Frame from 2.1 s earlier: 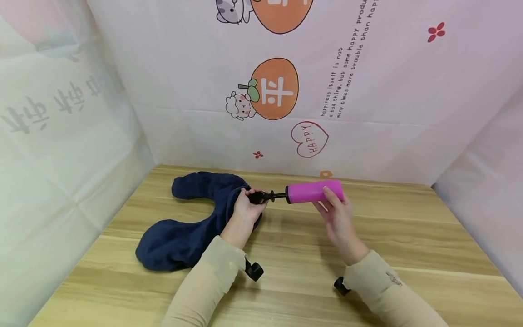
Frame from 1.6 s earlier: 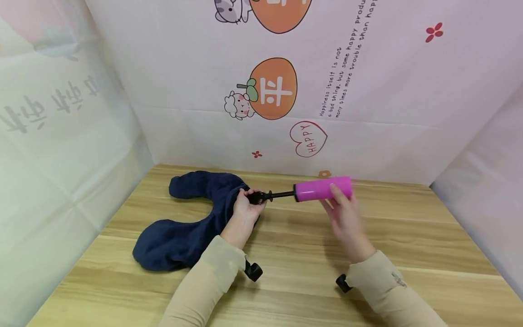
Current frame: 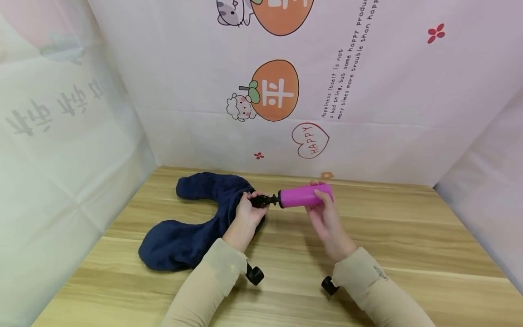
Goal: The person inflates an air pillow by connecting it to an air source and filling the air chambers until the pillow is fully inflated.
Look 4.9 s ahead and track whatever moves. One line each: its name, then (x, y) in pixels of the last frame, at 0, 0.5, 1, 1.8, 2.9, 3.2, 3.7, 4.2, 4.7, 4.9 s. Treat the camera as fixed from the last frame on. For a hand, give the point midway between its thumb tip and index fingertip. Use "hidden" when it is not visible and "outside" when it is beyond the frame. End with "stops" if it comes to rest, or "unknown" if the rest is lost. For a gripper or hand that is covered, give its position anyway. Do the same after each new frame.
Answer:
pink and black hand air pump: (299, 197) (325, 192) (299, 197) (333, 194) (326, 193) (324, 191) (303, 197) (324, 196) (297, 196) (299, 195)
right hand: (321, 185) (352, 179) (319, 185) (361, 181) (353, 179) (348, 181) (326, 191) (354, 189) (320, 191) (324, 189)

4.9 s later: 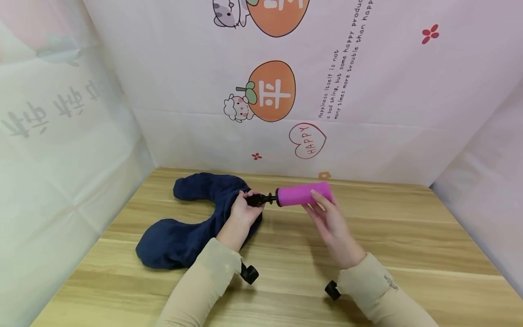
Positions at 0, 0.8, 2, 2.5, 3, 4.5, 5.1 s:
pink and black hand air pump: (297, 195) (319, 194) (319, 195) (301, 200) (322, 196) (316, 203) (290, 211)
right hand: (321, 189) (346, 187) (343, 188) (325, 194) (348, 189) (338, 202) (302, 215)

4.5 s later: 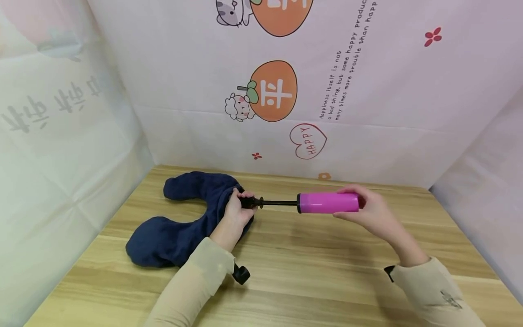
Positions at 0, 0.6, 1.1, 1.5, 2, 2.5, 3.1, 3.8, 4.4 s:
pink and black hand air pump: (317, 203) (290, 211) (305, 209) (321, 208) (291, 211) (312, 211) (288, 210) (319, 207) (290, 206)
right hand: (339, 203) (303, 216) (319, 216) (334, 213) (305, 218) (325, 217) (304, 213) (337, 209) (305, 208)

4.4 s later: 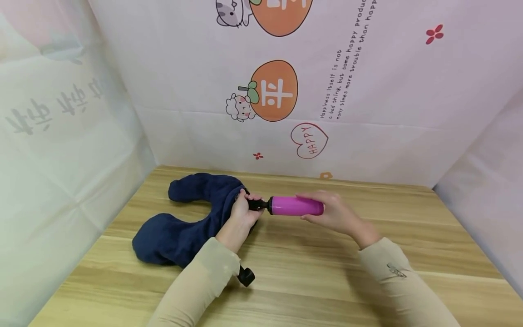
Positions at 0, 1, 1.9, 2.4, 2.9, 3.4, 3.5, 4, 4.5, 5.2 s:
pink and black hand air pump: (291, 206) (323, 204) (291, 205) (299, 205) (306, 204) (291, 203) (296, 203) (300, 204) (306, 205) (304, 202)
right hand: (306, 208) (343, 207) (308, 206) (316, 207) (323, 205) (308, 205) (313, 206) (319, 205) (324, 207) (323, 204)

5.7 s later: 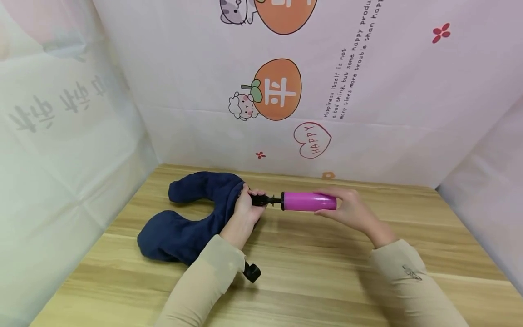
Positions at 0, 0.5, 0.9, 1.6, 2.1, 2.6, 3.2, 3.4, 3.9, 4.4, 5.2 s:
pink and black hand air pump: (302, 202) (296, 207) (311, 205) (296, 204) (315, 204) (309, 204) (309, 203) (319, 203) (312, 207) (301, 205) (312, 204)
right hand: (320, 204) (316, 209) (326, 208) (315, 207) (330, 206) (328, 206) (328, 205) (335, 205) (329, 207) (318, 207) (330, 207)

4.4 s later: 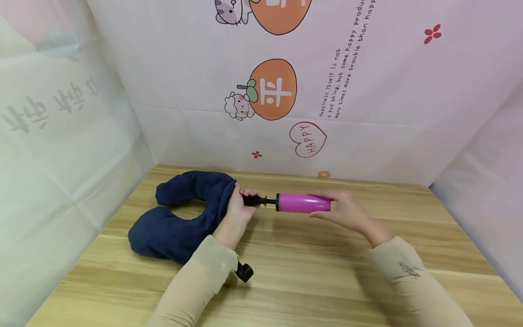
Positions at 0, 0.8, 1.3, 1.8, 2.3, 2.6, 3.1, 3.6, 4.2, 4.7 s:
pink and black hand air pump: (297, 203) (307, 203) (300, 204) (292, 203) (299, 204) (294, 203) (294, 202) (290, 203) (297, 209) (303, 207)
right hand: (314, 206) (326, 205) (318, 207) (309, 207) (317, 206) (312, 205) (312, 205) (309, 207) (315, 210) (323, 209)

